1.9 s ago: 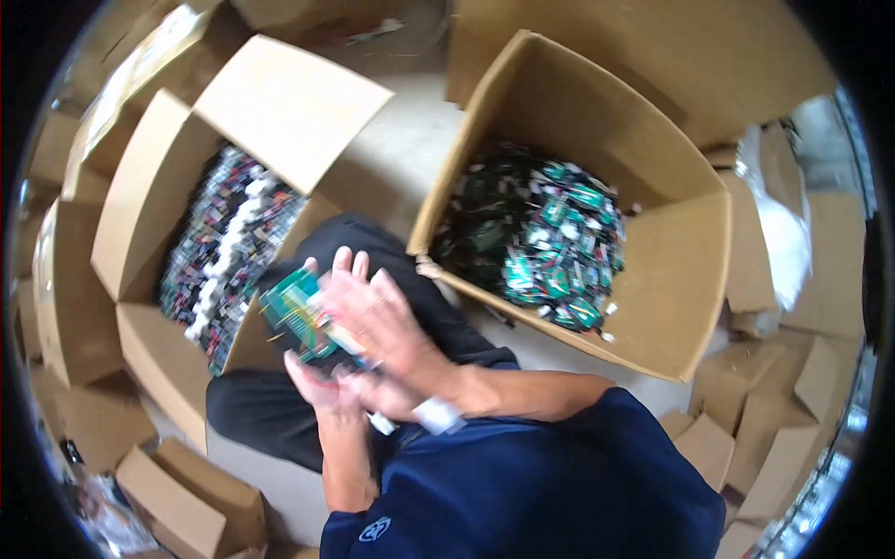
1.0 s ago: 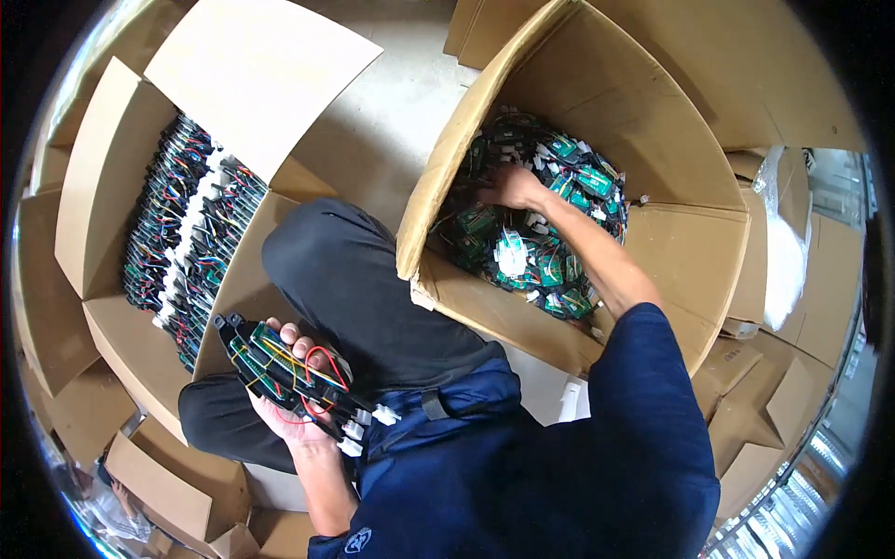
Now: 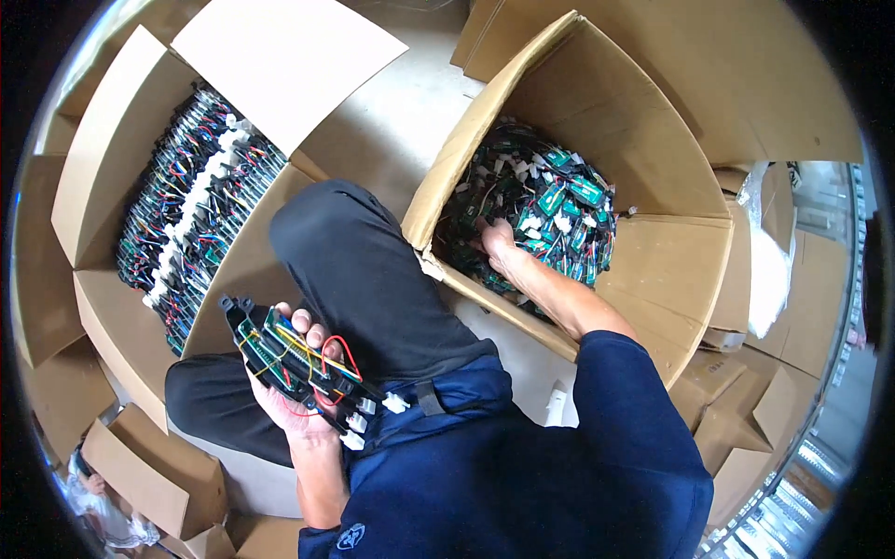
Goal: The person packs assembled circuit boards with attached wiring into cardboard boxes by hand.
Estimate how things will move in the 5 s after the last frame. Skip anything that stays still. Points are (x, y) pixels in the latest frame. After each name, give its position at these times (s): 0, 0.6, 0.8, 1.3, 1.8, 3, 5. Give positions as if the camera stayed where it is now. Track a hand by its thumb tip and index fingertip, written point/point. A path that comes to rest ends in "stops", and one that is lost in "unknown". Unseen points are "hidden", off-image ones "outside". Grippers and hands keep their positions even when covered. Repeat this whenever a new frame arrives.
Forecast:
stack of green circuit boards with wires: (287, 358) (280, 363) (279, 356) (252, 327) (275, 364) (306, 314) (210, 337)
left hand: (243, 348)/(279, 305) (240, 351)/(271, 312) (248, 347)/(273, 302) (190, 300)/(242, 251) (239, 312)/(293, 305) (268, 288)/(312, 237) (190, 347)/(215, 334)
right hand: (478, 219)/(476, 218) (467, 196)/(469, 195) (536, 182)/(532, 183) (555, 288)/(475, 213) (431, 442)/(397, 440) (529, 268)/(524, 246) (254, 336)/(236, 283)

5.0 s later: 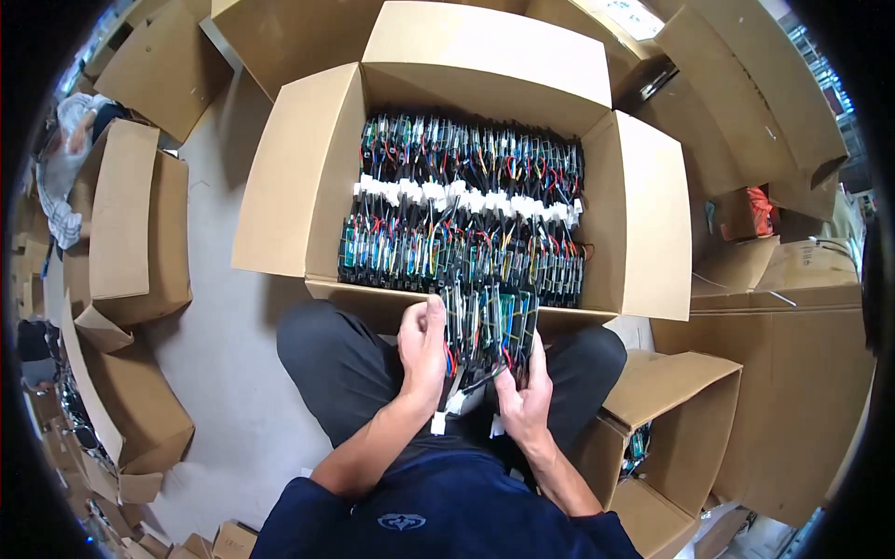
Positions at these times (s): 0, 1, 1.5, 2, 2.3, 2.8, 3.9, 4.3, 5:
stack of green circuit boards with wires: (487, 333) (376, 170) (381, 183) (371, 180) (387, 185) stops
stack of green circuit boards with wires: hidden hidden hidden hidden hidden hidden (631, 442) (632, 436) (680, 463)
left hand: (433, 298)/(448, 312) (374, 180)/(364, 176) (361, 196)/(352, 187) (382, 205)/(379, 168) (374, 183)/(374, 162) (533, 297)/(529, 281) (527, 301)/(535, 280) (529, 306)/(541, 285) (616, 364)/(630, 339)
right hand: (501, 365)/(528, 325) (393, 188)/(410, 164) (388, 200)/(406, 184) (390, 221)/(400, 202) (563, 280)/(557, 259) (607, 453)/(604, 458) (619, 444)/(651, 439) (624, 447)/(649, 433) (687, 479)/(686, 475)

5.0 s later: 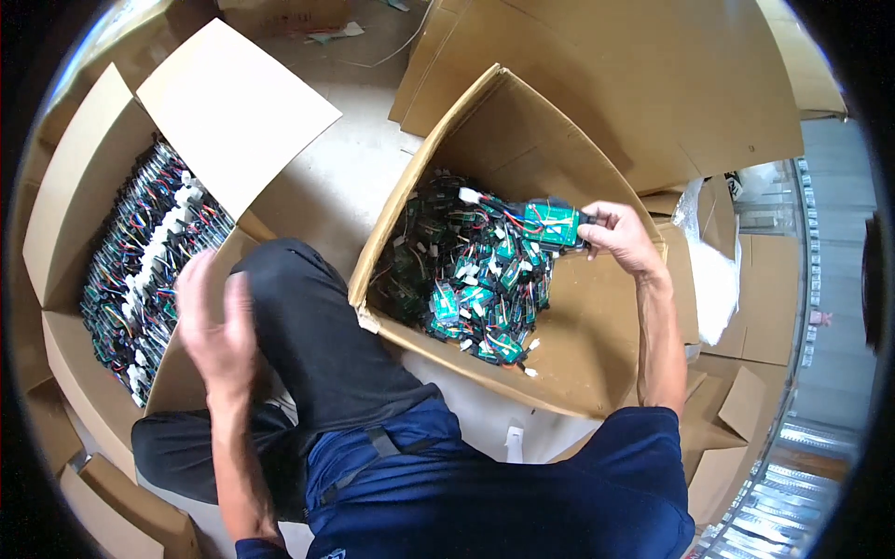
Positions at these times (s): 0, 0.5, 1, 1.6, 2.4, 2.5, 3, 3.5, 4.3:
stack of green circuit boards with wires: (551, 224) (190, 304) (211, 363) (493, 268) (258, 348) (260, 351) (276, 380) (246, 394) (249, 391)
left hand: (249, 280)/(224, 250) (154, 267)/(186, 241) (176, 335)/(204, 308) (469, 337)/(456, 278) (229, 320)/(271, 291) (223, 324)/(274, 288) (229, 402)/(287, 328) (186, 388)/(235, 335) (187, 393)/(233, 338)
right hand: (581, 231)/(578, 225) (524, 224)/(534, 222) (519, 266)/(532, 244) (539, 244)/(550, 257) (335, 473)/(302, 433) (334, 462)/(306, 444) (295, 461)/(303, 373) (437, 287)/(452, 283) (383, 263)/(406, 244)

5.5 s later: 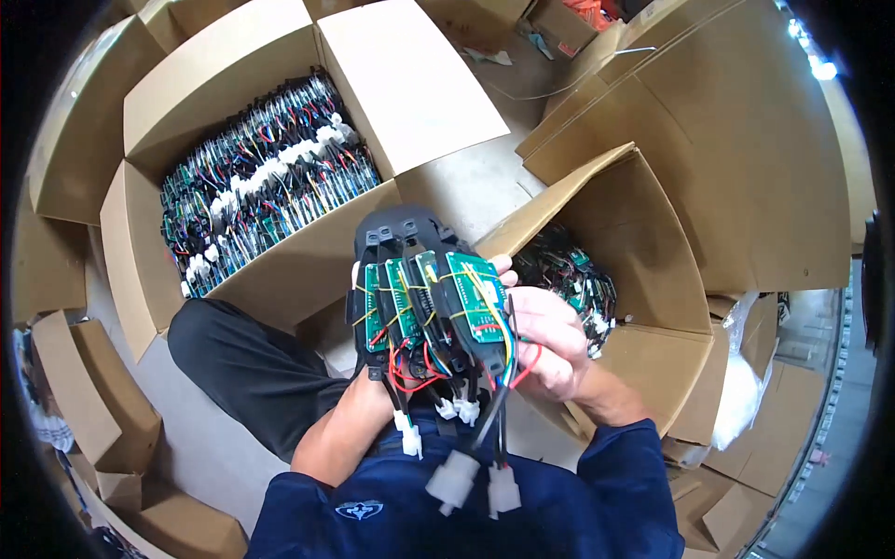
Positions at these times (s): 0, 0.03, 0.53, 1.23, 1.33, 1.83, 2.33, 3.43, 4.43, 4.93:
stack of green circuit boards with wires: (427, 305) (426, 304) (298, 294) (328, 295) (355, 278) (317, 320) (276, 313) (242, 259) (226, 194) (217, 202)
left hand: (445, 277)/(486, 264) (450, 279)/(488, 263) (273, 258)/(309, 243) (290, 263)/(354, 240) (291, 255)/(382, 230) (256, 295)/(346, 258) (245, 308)/(292, 291) (258, 292)/(233, 269) (222, 210)/(212, 211) (240, 198)/(245, 186)
right hand: (494, 355)/(512, 346) (489, 358)/(510, 347) (535, 283)/(543, 275) (592, 285)/(587, 276) (630, 298)/(623, 279) (405, 366)/(401, 303) (340, 317)/(348, 270) (288, 290)/(298, 255) (248, 192)/(259, 175) (252, 197)/(260, 192)

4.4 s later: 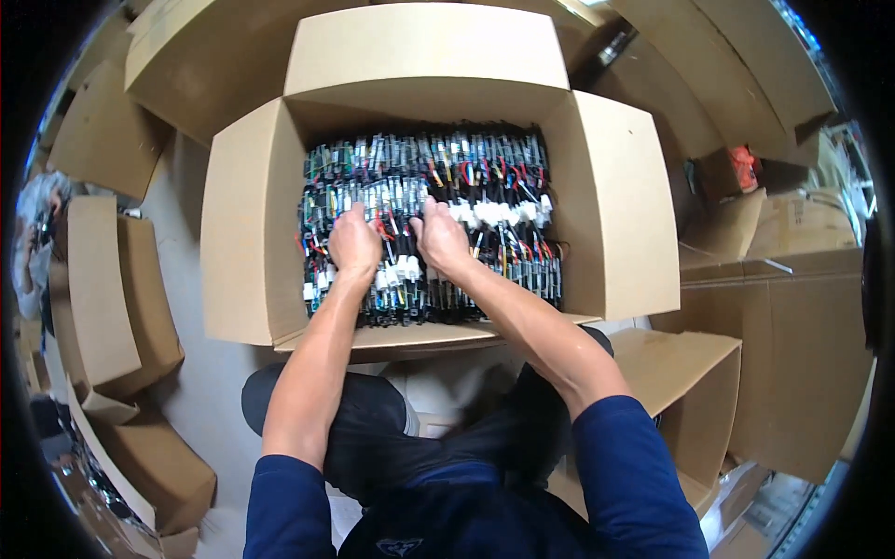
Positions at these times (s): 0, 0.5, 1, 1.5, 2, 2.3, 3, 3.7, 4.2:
left hand: (374, 222)/(361, 216) (408, 227)/(416, 214) (421, 222)/(429, 207) (498, 192)/(486, 150) (468, 191)/(468, 140) (477, 195)/(473, 143) (477, 186)/(473, 133) (500, 266)/(494, 247) (506, 309)/(502, 285)
right hand: (413, 219)/(429, 204) (418, 229)/(424, 224) (465, 240)/(470, 215) (522, 318)/(537, 307) (521, 250)/(531, 238) (487, 263)/(509, 230) (475, 275)/(495, 233) (708, 394)/(705, 389) (637, 425)/(655, 430)

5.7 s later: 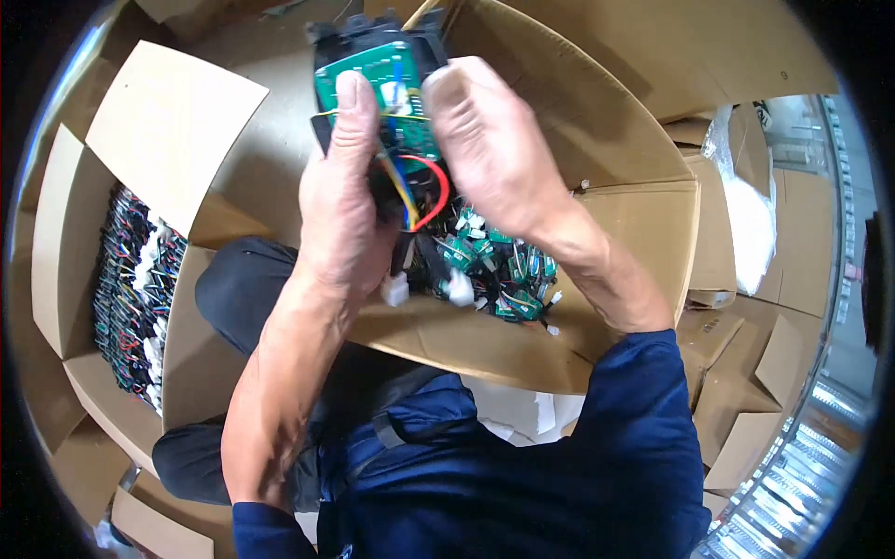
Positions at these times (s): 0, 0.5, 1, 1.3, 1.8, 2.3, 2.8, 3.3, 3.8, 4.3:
stack of green circuit boards with wires: (383, 119) (179, 321) (191, 370) (200, 371) (201, 373) (269, 293) (272, 302) (291, 305) (201, 414) (207, 404)
left hand: (347, 77)/(415, 82) (119, 333)/(164, 256) (147, 372)/(174, 315) (153, 373)/(176, 313) (159, 375)/(186, 316) (196, 283)/(271, 210) (206, 293)/(276, 227) (213, 308)/(275, 249) (171, 395)/(170, 355) (181, 396)/(184, 345)
right hand: (421, 94)/(421, 99) (507, 231)/(500, 226) (387, 249)/(377, 233) (402, 235)/(398, 226) (407, 258)/(398, 227) (466, 198)/(479, 146) (310, 330)/(307, 236) (400, 173)/(372, 190) (376, 229)/(388, 216) (392, 277)/(367, 263)

